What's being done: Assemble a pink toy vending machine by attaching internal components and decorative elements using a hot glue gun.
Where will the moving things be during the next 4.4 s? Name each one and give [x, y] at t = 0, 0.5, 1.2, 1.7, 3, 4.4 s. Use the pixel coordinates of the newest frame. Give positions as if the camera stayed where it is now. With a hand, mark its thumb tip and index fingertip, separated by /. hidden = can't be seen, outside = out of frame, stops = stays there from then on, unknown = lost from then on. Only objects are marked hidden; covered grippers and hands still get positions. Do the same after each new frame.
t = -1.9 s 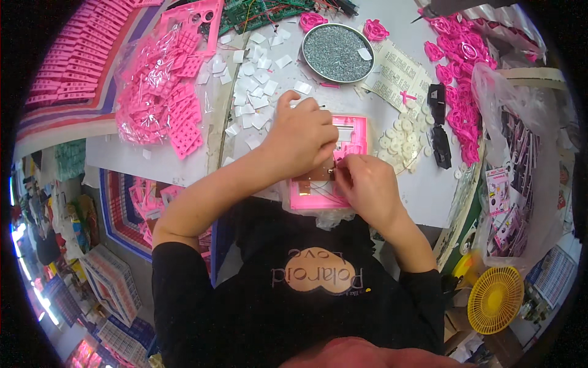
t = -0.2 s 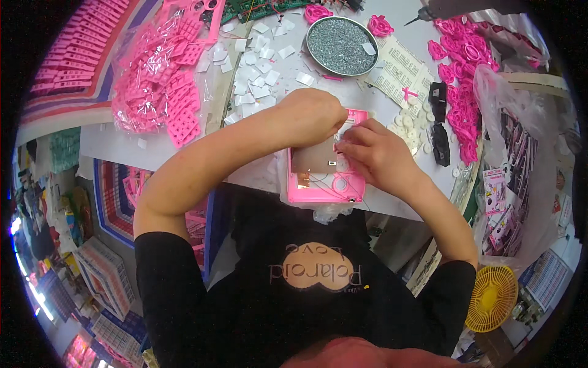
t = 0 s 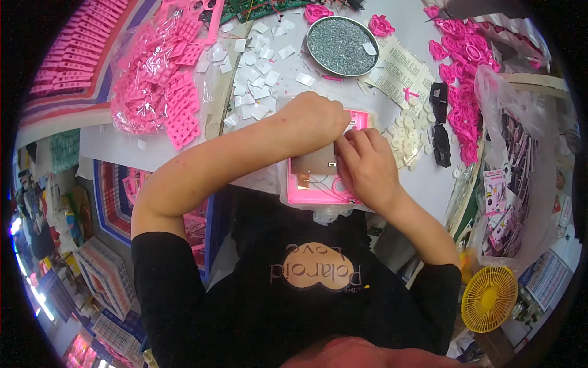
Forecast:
brown circuit board with wires: [313, 159] [316, 154] [325, 159] [322, 149] [308, 159] [308, 166]
left hand: [331, 127]/[330, 122] [323, 110]/[319, 103] [323, 139]/[329, 133] [313, 129]/[314, 124] [302, 136]/[301, 130] [314, 146]/[311, 140]
right hand: [344, 159]/[339, 136] [346, 139]/[346, 122] [344, 145]/[339, 123] [353, 63]/[354, 43] [334, 171]/[328, 139] [332, 170]/[325, 147]

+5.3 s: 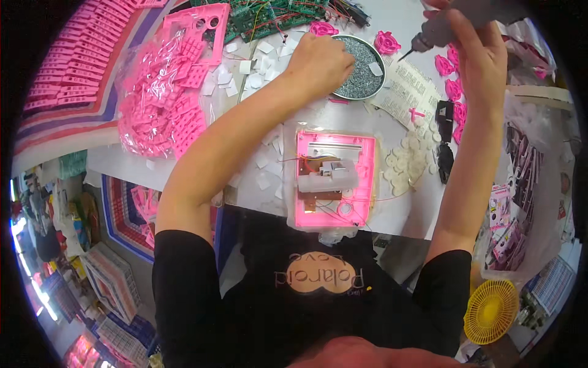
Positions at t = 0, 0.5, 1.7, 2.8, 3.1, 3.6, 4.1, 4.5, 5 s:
pale gray plastic roller module: [327, 177] [327, 177] [328, 180] [336, 180] [337, 178] [330, 179] [330, 178] [324, 175] [339, 164]
gray electric screwdriver: [464, 18] [487, 151] [436, 207] [464, 217] [464, 222] [448, 212] [444, 213] [425, 220] [505, 72]
left hand: [349, 69]/[342, 64] [313, 154]/[308, 154] [316, 199]/[308, 192] [326, 185]/[319, 183] [327, 187]/[320, 187] [316, 196]/[309, 193] [320, 196]/[308, 190] [320, 194]/[311, 184] [319, 181]/[307, 179]
right hand: [454, 10]/outside [444, 149]/[451, 99] [349, 204]/[359, 172] [380, 230]/[393, 192] [377, 235]/[393, 198] [360, 208]/[372, 177] [349, 203]/[359, 175] [314, 199]/[330, 176] [352, 181]/[347, 153]

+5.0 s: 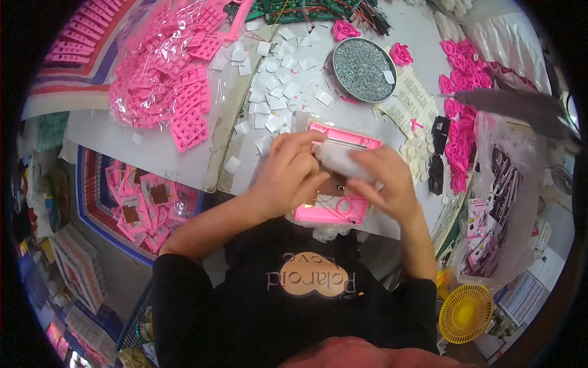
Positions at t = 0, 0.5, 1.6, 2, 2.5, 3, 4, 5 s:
pink plastic toy front panel: [337, 176] [337, 176] [337, 176] [337, 176] [337, 176] [337, 176] [337, 176] [141, 219]
brown circuit board with wires: [331, 183] [331, 177] [337, 182] [337, 182] [337, 182] [337, 182] [337, 182] [140, 226]
pale gray plastic roller module: [345, 161] [350, 152] [355, 148] [355, 148] [355, 148] [355, 148] [352, 150] hidden
gray electric screwdriver: [510, 106] [510, 106] [518, 134] [487, 210] [480, 175] [470, 164] [441, 148] [498, 63]
left hand: [322, 176]/[313, 172] [317, 183]/[311, 179] [341, 161]/[347, 155] [345, 165]/[353, 160] [343, 157]/[350, 144] [338, 158]/[350, 142] [336, 157]/[347, 143] [136, 225]/[121, 215]
right hand: [355, 179]/[356, 151] [362, 160]/[365, 140] [505, 132]/[500, 84] [439, 203]/[452, 165] [437, 155]/[443, 134] [417, 145]/[426, 126] [371, 131]/[387, 130] [456, 119]/[456, 117]

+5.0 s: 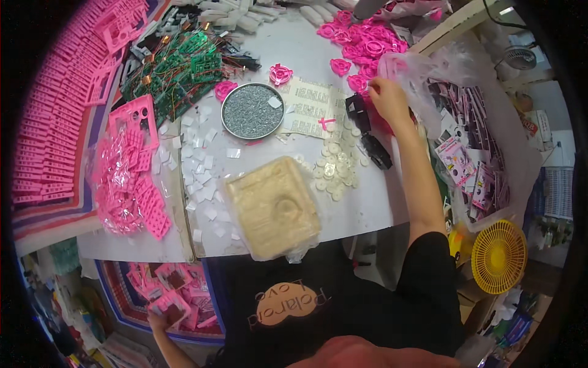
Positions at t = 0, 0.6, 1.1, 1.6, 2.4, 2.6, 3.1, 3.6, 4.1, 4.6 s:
magenta rose-shaped knob: [358, 84] [283, 232] [288, 212] [289, 211] [290, 215] [289, 214] [288, 215] [287, 216] [287, 216] hidden
pink plastic toy front panel: hidden hidden hidden hidden [101, 88] [85, 89] [263, 182] [227, 193] [256, 198] [267, 215]
Hello Kitty printed faceplate card: hidden hidden hidden hidden hidden hidden hidden [448, 147] [450, 164] [261, 211]
left hand: [166, 314]/[152, 310] [281, 237]/[284, 212] [287, 250]/[284, 223] [278, 262]/[284, 225] [115, 100]/[111, 99] [98, 105]/[96, 104] [219, 238]/[212, 215] [210, 209]/[186, 175] [236, 214]/[233, 185] [237, 225]/[243, 220]
right hand: [368, 89]/[368, 86] [302, 235]/[297, 229] [292, 210]/[287, 202] [301, 237]/[290, 197] [301, 237]/[292, 200] [302, 234]/[292, 199] [281, 210]/[269, 179] [438, 150]/[447, 140] [461, 170]/[462, 156] [295, 203]/[296, 156]

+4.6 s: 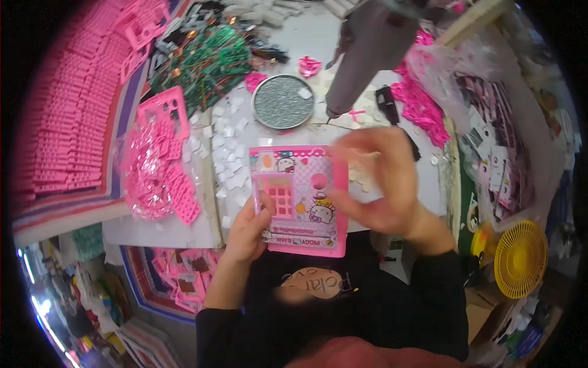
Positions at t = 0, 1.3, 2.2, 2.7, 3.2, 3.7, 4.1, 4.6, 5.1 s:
pink plastic toy front panel: [300, 201] [289, 185] [289, 188] [280, 184] [269, 175] [273, 167] [274, 166] [301, 198] [302, 194]
Hello Kitty printed faceplate card: [294, 197] [282, 201] [280, 200] [279, 194] [273, 188] [277, 177] [277, 175] hidden hidden
left hand: [270, 209]/[275, 205] [287, 212]/[242, 175] [288, 211]/[239, 172] [239, 173]/[247, 167] [219, 174]/[234, 161] [223, 160]/[241, 153] [241, 181]/[258, 171] [264, 214]/[277, 204] [307, 227]/[315, 210]
right hand: [328, 189]/[330, 143] [297, 216]/[302, 168] [304, 220]/[293, 171] [308, 216]/[294, 176] [322, 220]/[309, 186] [320, 205]/[312, 183] [323, 201]/[316, 181] [339, 197]/[324, 173] [332, 206]/[321, 177]

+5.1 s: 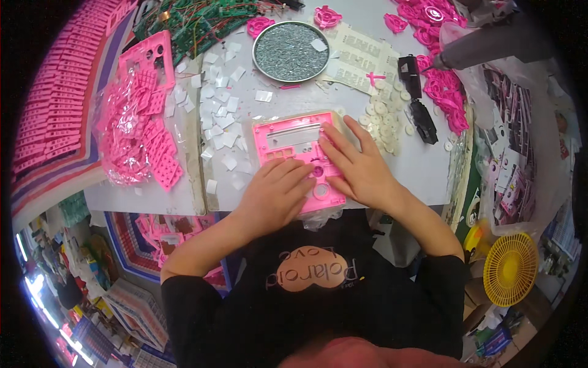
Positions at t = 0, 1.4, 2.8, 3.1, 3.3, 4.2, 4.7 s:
gray electric screwdriver: [487, 44] [487, 44] [451, 59] [462, 195] [454, 197] [430, 184] [400, 190]
left hand: [302, 199]/[314, 182] [302, 199]/[307, 185] [308, 131]/[298, 132] [318, 186]/[321, 179] [316, 185]/[320, 177] [302, 193]/[314, 179] [309, 192]/[313, 184]
right hand: [333, 177]/[324, 144] [325, 169]/[326, 159] [370, 74]/outside [372, 222]/[363, 170] [366, 223]/[358, 177] [348, 195]/[344, 160] [315, 194]/[324, 178]

